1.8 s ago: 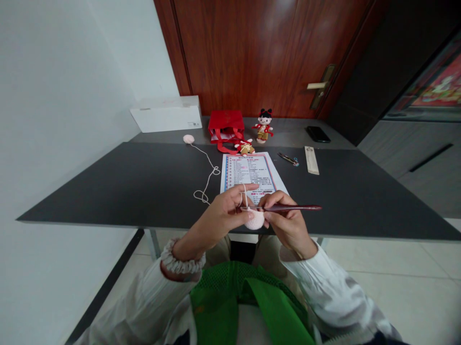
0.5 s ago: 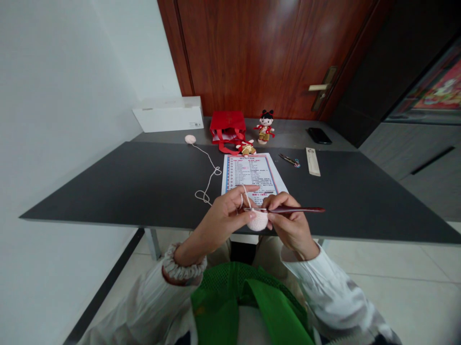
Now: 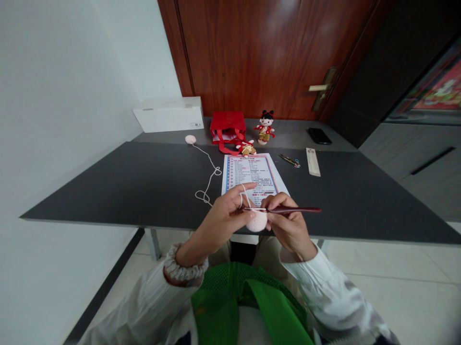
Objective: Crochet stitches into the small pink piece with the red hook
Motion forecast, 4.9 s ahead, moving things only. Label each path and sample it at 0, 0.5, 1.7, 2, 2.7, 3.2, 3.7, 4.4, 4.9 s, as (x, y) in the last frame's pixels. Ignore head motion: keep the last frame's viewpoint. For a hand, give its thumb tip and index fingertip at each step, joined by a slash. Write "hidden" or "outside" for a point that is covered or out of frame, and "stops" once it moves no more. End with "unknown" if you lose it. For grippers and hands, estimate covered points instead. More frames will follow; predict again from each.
red crochet hook: (284, 209) (285, 210) (284, 214) (284, 214) (285, 215) (291, 224) (281, 244) (278, 245) (274, 219)
small pink crochet piece: (256, 221) (261, 221) (256, 225) (254, 227) (246, 226) (247, 223) (245, 224) (248, 224) (248, 226)
left hand: (258, 215)/(258, 188) (259, 217)/(258, 187) (258, 221)/(258, 194) (258, 219)/(254, 191) (249, 224)/(247, 192) (248, 218)/(247, 191) (246, 217)/(244, 191) (252, 218)/(249, 192) (252, 219)/(250, 194)
right hand: (266, 215)/(271, 211) (272, 213)/(275, 211) (265, 217)/(268, 216) (263, 217)/(266, 215) (264, 217)/(273, 219) (267, 220)/(276, 224) (261, 233)/(265, 242) (260, 232)/(265, 238) (265, 217)/(271, 221)

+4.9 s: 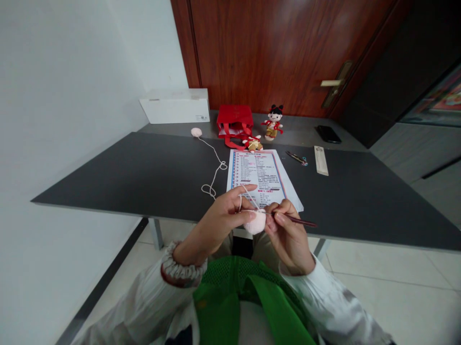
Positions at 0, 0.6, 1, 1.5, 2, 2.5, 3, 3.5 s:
red crochet hook: (284, 217) (299, 214) (306, 233) (295, 235) (283, 249) (287, 236) (294, 236) (301, 229)
left hand: (261, 215)/(258, 188) (258, 219)/(257, 190) (256, 215)/(256, 189) (258, 215)/(260, 194) (261, 218)/(260, 192) (258, 208)/(249, 179) (254, 210)/(252, 183) (256, 216)/(258, 188)
right hand: (274, 214)/(280, 219) (278, 218)/(287, 219) (275, 226)/(282, 231) (271, 227)/(279, 234) (263, 227)/(263, 238) (265, 218)/(269, 225) (270, 226)/(277, 231) (277, 225)/(283, 229)

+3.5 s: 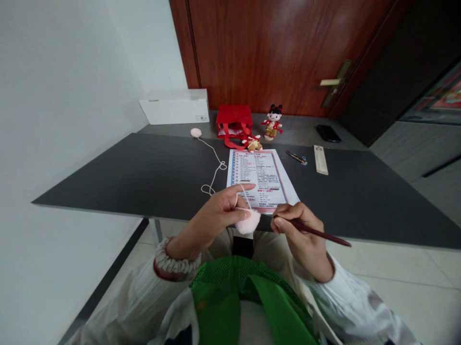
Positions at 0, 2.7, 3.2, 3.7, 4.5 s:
red crochet hook: (300, 227) (304, 244) (308, 232) (298, 217) (292, 238)
right hand: (276, 223)/(282, 227) (275, 239)/(279, 245) (278, 234)/(287, 234) (280, 219)/(288, 222) (264, 220)/(270, 227)

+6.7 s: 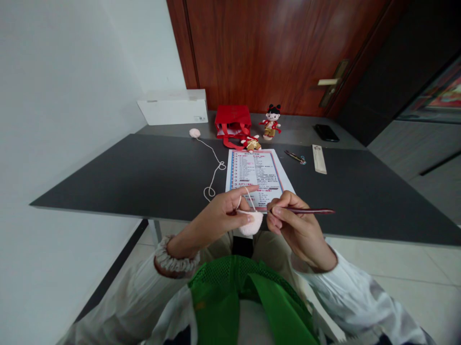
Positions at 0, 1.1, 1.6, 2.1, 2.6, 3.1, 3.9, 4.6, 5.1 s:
red crochet hook: (292, 211) (288, 250) (295, 221) (304, 224) (297, 235) (296, 229) (288, 221) (290, 207) (309, 214)
left hand: (256, 220)/(261, 190) (254, 209)/(258, 190) (256, 211)/(257, 185) (255, 211)/(259, 197) (256, 210)/(256, 186) (257, 211)/(259, 190) (258, 215)/(261, 189) (258, 219)/(263, 196) (256, 212)/(261, 203)
right hand: (273, 208)/(282, 215) (266, 233)/(268, 243) (278, 212)/(285, 217) (276, 220)/(285, 224) (271, 225)/(279, 232) (272, 225)/(281, 232) (273, 218)/(282, 221) (278, 211)/(286, 212) (275, 216)/(287, 221)

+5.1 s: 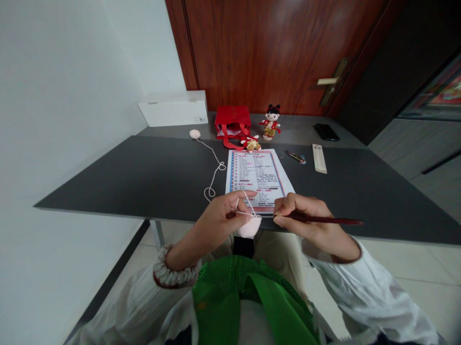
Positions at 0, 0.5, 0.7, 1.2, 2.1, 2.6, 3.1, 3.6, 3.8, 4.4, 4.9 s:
red crochet hook: (307, 218) (293, 245) (292, 242) (268, 254) (297, 235) (305, 227) (305, 246) (292, 216) (283, 212) (280, 252) (306, 227)
small pink crochet piece: (249, 226) (250, 220) (252, 223) (248, 216) (247, 219) (249, 224) (248, 227) (249, 228) (252, 224) (251, 222) (248, 226)
left hand: (255, 216)/(260, 206) (255, 210)/(255, 190) (257, 214)/(257, 192) (253, 206)/(250, 186) (253, 211)/(256, 198) (255, 215)/(260, 196) (254, 218)/(261, 200) (255, 220)/(264, 203) (258, 218)/(264, 200) (260, 213)/(264, 199) (255, 218)/(263, 202)
right hand: (274, 220)/(285, 225) (267, 232)/(272, 242) (264, 227)/(270, 234) (253, 225)/(251, 233) (270, 225)/(278, 231) (279, 221)/(288, 225) (277, 238)/(282, 247) (279, 215)/(288, 220) (271, 209)/(281, 216) (259, 225)/(258, 233) (278, 222)/(286, 223)

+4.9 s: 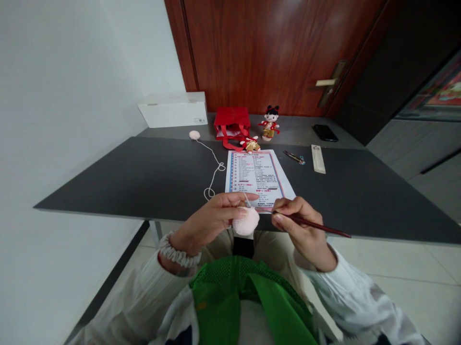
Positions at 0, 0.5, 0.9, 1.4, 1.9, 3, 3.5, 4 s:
red crochet hook: (301, 221) (308, 222) (291, 209) (292, 211) (303, 224) (296, 230) (299, 228) (296, 240)
small pink crochet piece: (246, 221) (244, 232) (246, 230) (250, 221) (248, 219) stops
left hand: (252, 214)/(261, 199) (251, 225)/(265, 215) (255, 225)/(264, 219) (256, 216)/(262, 200) (252, 213)/(258, 205) (255, 211)/(253, 212) stops
right hand: (275, 218)/(283, 219) (282, 225)/(289, 225) (279, 214)/(288, 215) (271, 208)/(280, 215) (274, 218)/(283, 223) (271, 222)/(280, 227) (274, 220)/(282, 227) (271, 227)/(277, 236)

